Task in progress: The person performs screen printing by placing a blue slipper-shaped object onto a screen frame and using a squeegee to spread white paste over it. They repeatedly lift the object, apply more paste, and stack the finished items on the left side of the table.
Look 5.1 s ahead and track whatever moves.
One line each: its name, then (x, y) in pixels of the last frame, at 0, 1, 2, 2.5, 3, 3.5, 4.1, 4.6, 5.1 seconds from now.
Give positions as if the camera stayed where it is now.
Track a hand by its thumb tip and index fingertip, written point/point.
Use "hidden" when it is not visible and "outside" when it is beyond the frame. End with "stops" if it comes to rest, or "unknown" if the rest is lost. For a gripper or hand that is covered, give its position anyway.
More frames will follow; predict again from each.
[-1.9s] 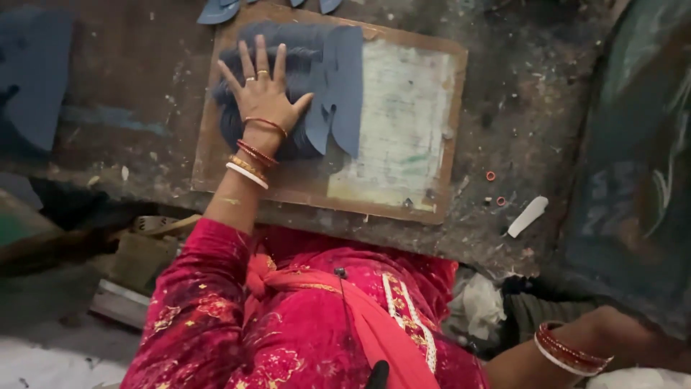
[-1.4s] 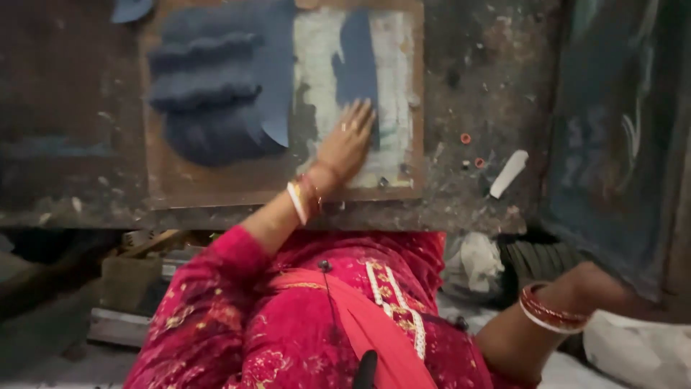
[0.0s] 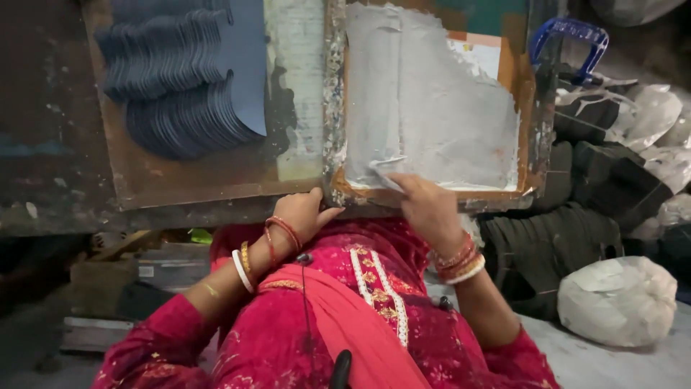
wooden screen printing frame: (437, 86) (447, 83) (563, 104) (580, 124) (577, 122) (565, 117) (440, 72) (443, 68) (551, 93)
small flat squeegee: (387, 176) (398, 181) (613, 208) (630, 219) (630, 210) (616, 197) (387, 80) (374, 179) (588, 192)
blue slipper-shaped piece: hidden hidden (251, 50) (247, 49) (368, 21) (371, 79) hidden hidden (379, 89)
left hand: (340, 210)/(314, 208) (355, 220)/(341, 212) (286, 130)/(275, 109) (269, 150)/(263, 115) (372, 110)/(380, 94) (374, 171)/(383, 152) (343, 209)/(319, 201) (342, 207)/(317, 199) (361, 130)/(364, 112)
right hand: (413, 181)/(404, 165) (408, 207)/(398, 193) (602, 239)/(614, 234) (623, 251)/(627, 249) (596, 244)/(623, 246) (605, 237)/(616, 229) (386, 88)/(389, 80) (388, 175)/(373, 169) (540, 218)/(555, 212)

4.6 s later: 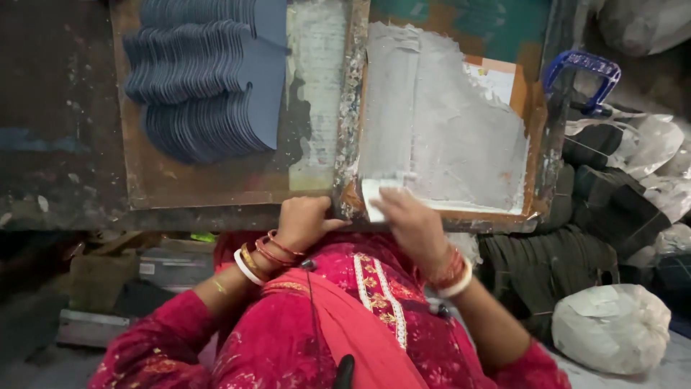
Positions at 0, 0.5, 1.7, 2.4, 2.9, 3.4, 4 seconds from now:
wooden screen printing frame: (451, 97) (553, 129) (583, 142) (581, 150) (556, 147) (446, 102) (446, 106)
small flat squeegee: (380, 198) (587, 223) (624, 233) (621, 227) (595, 217) (451, 180) (393, 43)
blue slipper-shaped piece: hidden hidden (381, 40) (397, 51) (382, 113) hidden hidden
left hand: (347, 223)/(323, 214) (370, 150)/(375, 134) (378, 124)/(392, 103) (391, 121)/(404, 104) (381, 200)/(391, 185) (349, 218)/(329, 209) (348, 220)/(323, 213)
right hand: (394, 195)/(379, 188) (541, 246)/(555, 240) (609, 267)/(627, 272) (610, 261)/(619, 262) (590, 255)/(602, 253) (449, 184)/(454, 177) (400, 64)/(397, 48)

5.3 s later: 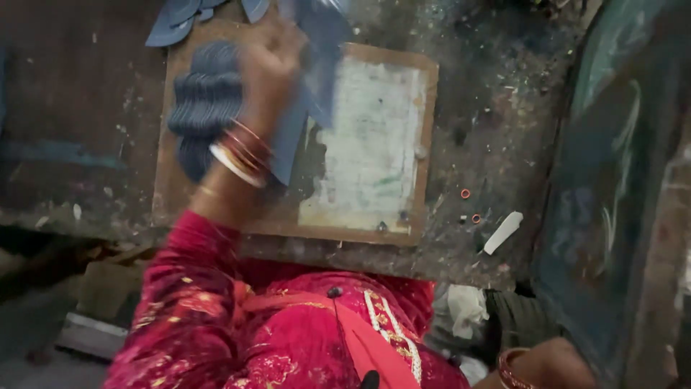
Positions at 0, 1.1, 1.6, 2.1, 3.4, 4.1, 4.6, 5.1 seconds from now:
stack of blue cut-out pieces: (221, 113) (221, 113) (221, 113) (306, 86) (283, 115) stops
wooden screen printing frame: (621, 184) (665, 175) (647, 198) (621, 170) (525, 183) (471, 151) (500, 159) (578, 191)
small flat squeegee: hidden hidden hidden hidden (539, 241) (415, 141) (473, 244) (613, 288)
blue slipper-shaped piece: hidden hidden hidden hidden (415, 152) (415, 152) (415, 152) (408, 133)
left hand: (309, 47)/(305, 46) outside unknown
right hand: (552, 293)/(568, 280) (597, 290)/(622, 275) (621, 307)/(657, 288) (638, 321)/(678, 297) (546, 267)/(576, 267) (416, 161)/(407, 146) (463, 254)/(467, 243) (602, 316)/(618, 320)

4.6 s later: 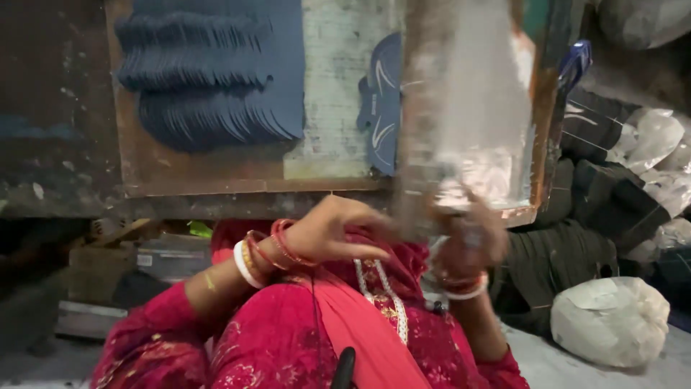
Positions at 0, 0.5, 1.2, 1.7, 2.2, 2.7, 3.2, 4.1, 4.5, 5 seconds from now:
wooden screen printing frame: (480, 97) (568, 124) (580, 133) (553, 138) (433, 96) (436, 96) (433, 97) (556, 111) (555, 114) (572, 129)
small flat squeegee: (453, 197) (600, 226) (615, 233) (592, 218) (442, 170) (382, 42) (375, 185) (590, 213) (590, 217) (609, 219)
blue slipper-shaped piece: (382, 103) (373, 76) hidden hidden hidden hidden hidden hidden hidden hidden
blue slipper-shaped piece: hidden hidden (370, 37) (377, 96) hidden hidden hidden (377, 46) hidden hidden
left hand: (374, 232)/(372, 213) (347, 65)/(350, 60) (367, 135)/(386, 112) (376, 187)/(387, 166) (339, 205)/(327, 195) (338, 212)/(312, 203) (338, 215)/(311, 206) (346, 40)/(351, 25) (298, 134)/(294, 110) (363, 105)/(364, 92)
right hand: (443, 209)/(447, 197) (587, 256)/(603, 257) (598, 265)/(619, 265) (579, 253)/(599, 252) (441, 180)/(442, 165) (387, 56)/(393, 46) (388, 196)/(369, 179) (572, 239)/(591, 237) (573, 246)/(585, 247) (595, 252)/(605, 254)

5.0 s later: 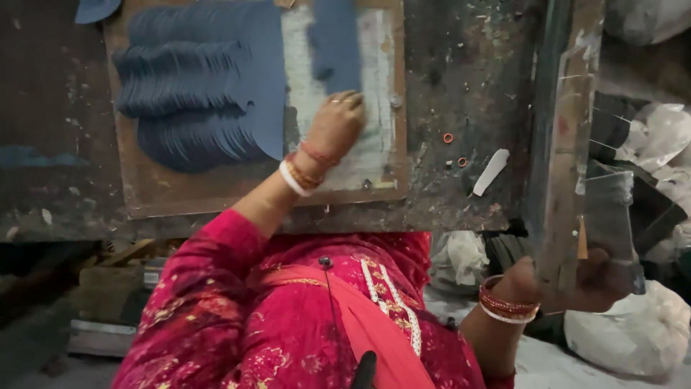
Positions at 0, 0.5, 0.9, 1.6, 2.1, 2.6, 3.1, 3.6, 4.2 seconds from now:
wooden screen printing frame: (567, 135) (548, 140) (558, 143) (442, 97) (439, 98) (496, 106) (552, 113) (564, 133) (556, 120)
small flat squeegee: (610, 224) (590, 215) (599, 218) (379, 111) (370, 181) (526, 204) (605, 216) (617, 214) (603, 206)
blue slipper-shaped piece: (336, 43) (363, 55) (369, 105) hidden hidden (373, 116) (373, 116) (373, 116) hidden
blue slipper-shaped piece: hidden (300, 60) (300, 60) (300, 60) (300, 60) (300, 60) (290, 40) (297, 55) (291, 57)
left hand: (360, 118)/(361, 106) (372, 135)/(377, 122) (369, 186)/(378, 170) (342, 224)/(318, 211) (332, 226)/(314, 216) (359, 173)/(369, 160) (352, 107)/(346, 88) (355, 115)/(346, 101) (255, 48)/(246, 40)
right hand: (598, 258)/(609, 260) (579, 251)/(596, 250) (593, 251)/(608, 242) (386, 133)/(378, 114) (380, 187)/(365, 177) (470, 224)/(477, 210) (573, 263)/(613, 261) (614, 244)/(610, 244) (600, 235)/(605, 230)

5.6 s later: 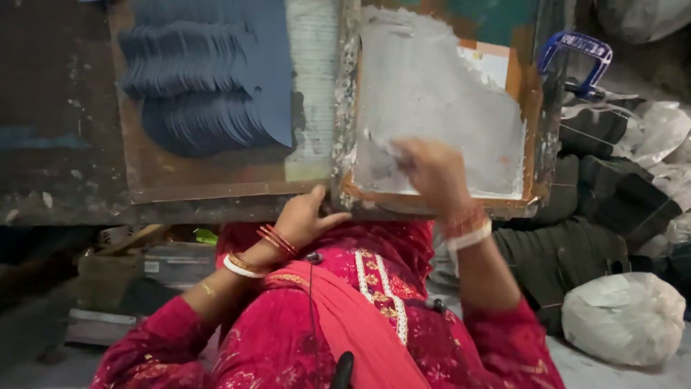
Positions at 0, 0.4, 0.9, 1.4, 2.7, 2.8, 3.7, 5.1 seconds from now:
wooden screen printing frame: (448, 86) (448, 93) (462, 94) (599, 131) (597, 145) (595, 152) (448, 90) (439, 96)
small flat squeegee: (385, 151) (385, 62) (445, 211) (654, 228) (659, 236) (659, 239) (422, 15) (396, 185)
blue slipper-shaped piece: (301, 46) (301, 46) (301, 46) (388, 102) hidden hidden hidden hidden
blue slipper-shaped piece: hidden hidden hidden hidden (376, 63) (375, 87) hidden hidden
left hand: (342, 208)/(338, 201) (342, 215)/(318, 205) (359, 228)/(343, 217) (364, 81)/(357, 71) (372, 145)/(386, 130) (369, 166)/(384, 150) (343, 217)/(324, 206) (345, 217)/(318, 210)
right hand: (403, 151)/(400, 136) (386, 88)/(379, 74) (435, 214)/(435, 197) (608, 266)/(650, 262) (611, 253)/(650, 264) (605, 249)/(652, 291) (434, 31)/(432, 15) (406, 206)/(392, 192)

